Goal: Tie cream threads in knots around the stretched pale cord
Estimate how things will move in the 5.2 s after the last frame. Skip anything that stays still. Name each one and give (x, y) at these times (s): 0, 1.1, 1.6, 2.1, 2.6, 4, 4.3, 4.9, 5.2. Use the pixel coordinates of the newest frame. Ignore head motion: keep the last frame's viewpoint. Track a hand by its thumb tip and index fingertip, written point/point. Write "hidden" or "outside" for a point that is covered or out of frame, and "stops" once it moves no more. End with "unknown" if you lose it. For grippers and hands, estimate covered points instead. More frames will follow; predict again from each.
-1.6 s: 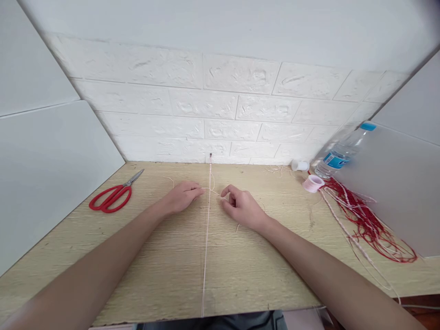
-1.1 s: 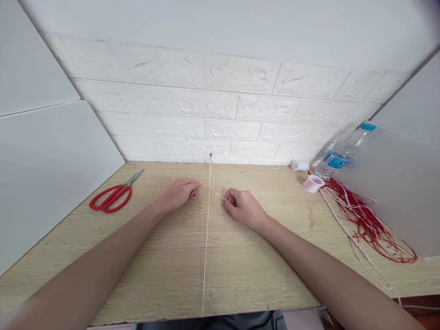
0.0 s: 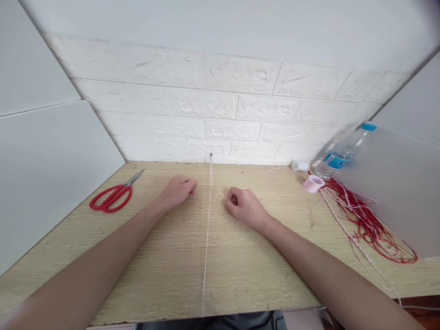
left hand: (195, 185)/(189, 194) (206, 189)/(193, 197) (207, 190)/(194, 199) (207, 192)/(194, 199) (207, 192)/(195, 199) (208, 191)/(194, 199) (207, 189)/(196, 199) (196, 178)/(190, 190) (194, 177)/(188, 190)

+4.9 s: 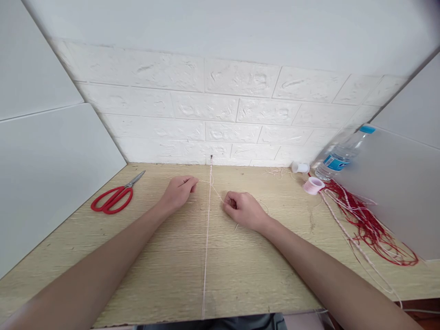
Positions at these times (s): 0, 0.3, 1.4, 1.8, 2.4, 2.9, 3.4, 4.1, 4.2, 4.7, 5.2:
cream thread: (212, 185) (212, 185) (211, 185) (211, 185) (209, 184) (209, 180) (210, 178) stops
left hand: (197, 180)/(190, 192) (195, 178)/(189, 191) (190, 183)/(188, 182) (204, 185)/(208, 176) (203, 183)/(202, 188) (197, 180)/(197, 186) (195, 180)/(195, 181) (203, 179)/(208, 171) (204, 179)/(208, 172) (206, 178)/(208, 181) (207, 177)/(208, 176)
right hand: (227, 205)/(230, 209) (227, 205)/(230, 209) (233, 194)/(234, 194) (226, 194)/(224, 189) (216, 187)/(222, 193) (220, 185)/(223, 190) (221, 184)/(221, 187) (215, 173)/(211, 178) (215, 174)/(212, 180) (215, 179)/(214, 183) (214, 179)/(212, 179)

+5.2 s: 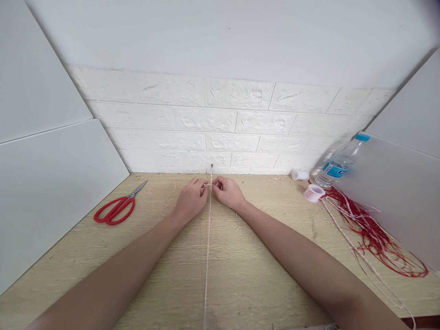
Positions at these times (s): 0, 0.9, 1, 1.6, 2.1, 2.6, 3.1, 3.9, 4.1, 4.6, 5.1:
cream thread: (210, 185) (211, 187) (211, 188) (211, 188) (211, 186) (212, 190) (212, 188) (212, 188) (212, 187) (217, 192) (219, 196)
left hand: (208, 186)/(210, 185) (206, 189)/(204, 198) (206, 189)/(204, 198) (206, 189)/(204, 198) (206, 188)/(202, 198) (213, 199)/(207, 207) (213, 197)/(210, 204) (211, 192)/(215, 181) (209, 191)/(212, 184) (204, 191)/(210, 188) (205, 198)/(205, 204)
right hand: (215, 187)/(213, 188) (214, 188)/(218, 193) (214, 188)/(218, 193) (216, 188)/(218, 193) (218, 185)/(219, 185) (215, 183)/(222, 194) (213, 188)/(216, 193) (220, 189)/(214, 192) (222, 187)/(217, 190) (238, 202)/(232, 204) (237, 202)/(232, 202)

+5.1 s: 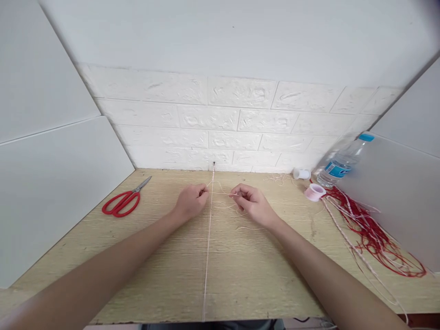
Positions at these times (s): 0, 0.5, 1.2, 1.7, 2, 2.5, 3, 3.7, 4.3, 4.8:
left hand: (207, 194)/(206, 200) (204, 193)/(199, 200) (206, 196)/(201, 203) (206, 196)/(201, 202) (207, 196)/(202, 202) (209, 200)/(204, 206) (209, 201)/(205, 207) (211, 200)/(210, 200) (212, 205)/(213, 205) (212, 206)/(213, 208)
right hand: (237, 199)/(232, 199) (246, 185)/(242, 182) (240, 201)/(229, 190) (248, 231)/(244, 226) (251, 235)/(251, 234) (231, 202)/(231, 202) (225, 214)/(223, 217) (224, 211)/(219, 213) stops

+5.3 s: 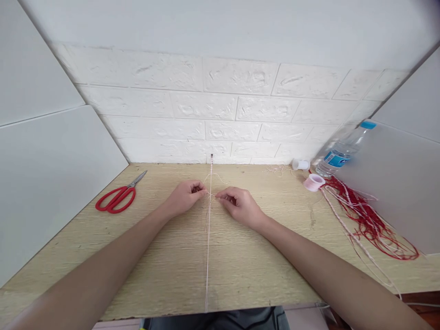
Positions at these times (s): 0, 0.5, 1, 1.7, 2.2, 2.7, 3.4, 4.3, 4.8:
left hand: (208, 191)/(205, 196) (196, 177)/(193, 181) (186, 170)/(183, 175) (191, 180)/(189, 178) (200, 196)/(195, 199) (193, 181)/(193, 182) (188, 170)/(188, 173) (198, 183)/(194, 190) (198, 182)/(193, 190)
right hand: (222, 201)/(216, 199) (236, 195)/(228, 187) (243, 187)/(235, 183) (236, 191)/(231, 193) (237, 191)/(231, 193) (236, 191)/(231, 193) (232, 198)/(222, 188) (233, 196)/(234, 198) (232, 186)/(233, 188)

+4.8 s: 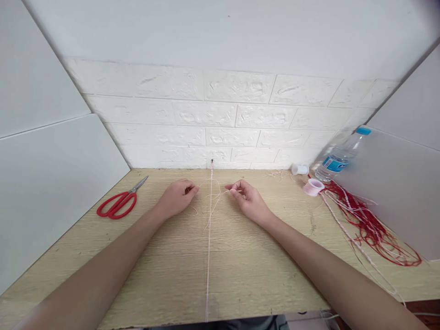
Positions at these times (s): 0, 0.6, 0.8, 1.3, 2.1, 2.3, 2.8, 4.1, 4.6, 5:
left hand: (199, 187)/(194, 195) (199, 189)/(196, 196) (200, 190)/(196, 196) (202, 193)/(199, 196) (202, 194)/(199, 197) (202, 193)/(199, 197) (203, 193)/(200, 197) (208, 197)/(206, 202) stops
right hand: (233, 191)/(233, 193) (226, 196)/(228, 198) (222, 202)/(226, 204) (221, 206)/(220, 207) (220, 209)/(218, 205) (220, 209)/(218, 206) (221, 210)/(218, 208) stops

